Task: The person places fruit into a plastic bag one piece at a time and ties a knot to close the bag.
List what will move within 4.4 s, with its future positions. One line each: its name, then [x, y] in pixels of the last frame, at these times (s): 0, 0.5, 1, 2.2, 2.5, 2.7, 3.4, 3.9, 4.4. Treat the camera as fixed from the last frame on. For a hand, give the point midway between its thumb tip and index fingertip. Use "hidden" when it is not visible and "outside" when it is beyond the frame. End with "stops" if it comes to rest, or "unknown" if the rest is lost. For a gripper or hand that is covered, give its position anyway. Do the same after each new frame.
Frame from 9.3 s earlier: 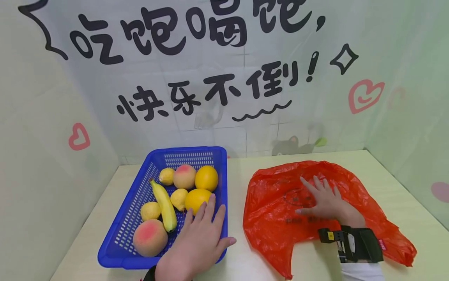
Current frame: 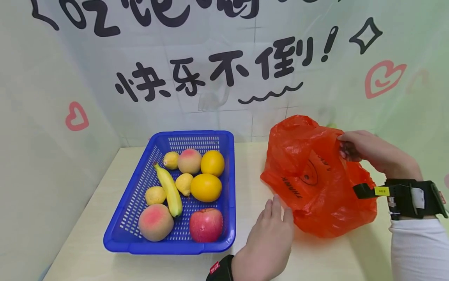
red plastic bag: [319, 178] [319, 181] [316, 183] [314, 187] [313, 187] [313, 187] [313, 185] [306, 181] [305, 182]
orange: [213, 162] [213, 162] [213, 162] [213, 162] [217, 162] [217, 162] [219, 148] [250, 149] [281, 158]
left hand: [283, 221] [233, 181] [208, 164] [219, 160] [219, 162] [219, 163] [222, 149] [253, 149] [282, 160]
right hand: [330, 144] [328, 143] [325, 145] [321, 148] [320, 148] [320, 147] [322, 145] [322, 142] [322, 138]

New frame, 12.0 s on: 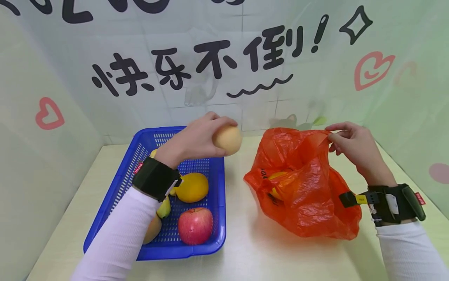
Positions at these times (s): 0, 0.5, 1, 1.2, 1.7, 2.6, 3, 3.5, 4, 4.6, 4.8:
peach: [227, 139] [278, 143] [299, 150] [299, 153] hidden hidden hidden hidden hidden hidden hidden
left hand: [230, 140] [278, 142] [298, 151] [298, 154] [304, 162] [301, 162] [295, 165] [298, 161] [280, 152] [214, 148] [205, 163]

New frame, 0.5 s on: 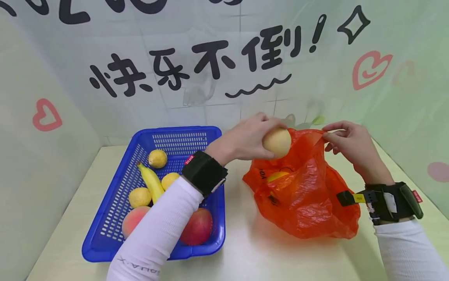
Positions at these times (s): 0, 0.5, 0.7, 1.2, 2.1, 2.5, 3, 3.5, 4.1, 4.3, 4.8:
red plastic bag: [303, 185] [305, 186] [303, 187] [303, 185] [307, 185] [305, 185] [305, 185] [305, 182] [302, 178] stops
peach: [276, 143] [297, 150] [298, 152] hidden hidden hidden hidden hidden hidden hidden hidden
left hand: [277, 142] [296, 151] [297, 154] [303, 162] [300, 162] [294, 165] [297, 161] [279, 152] [212, 148] [204, 164] [198, 184]

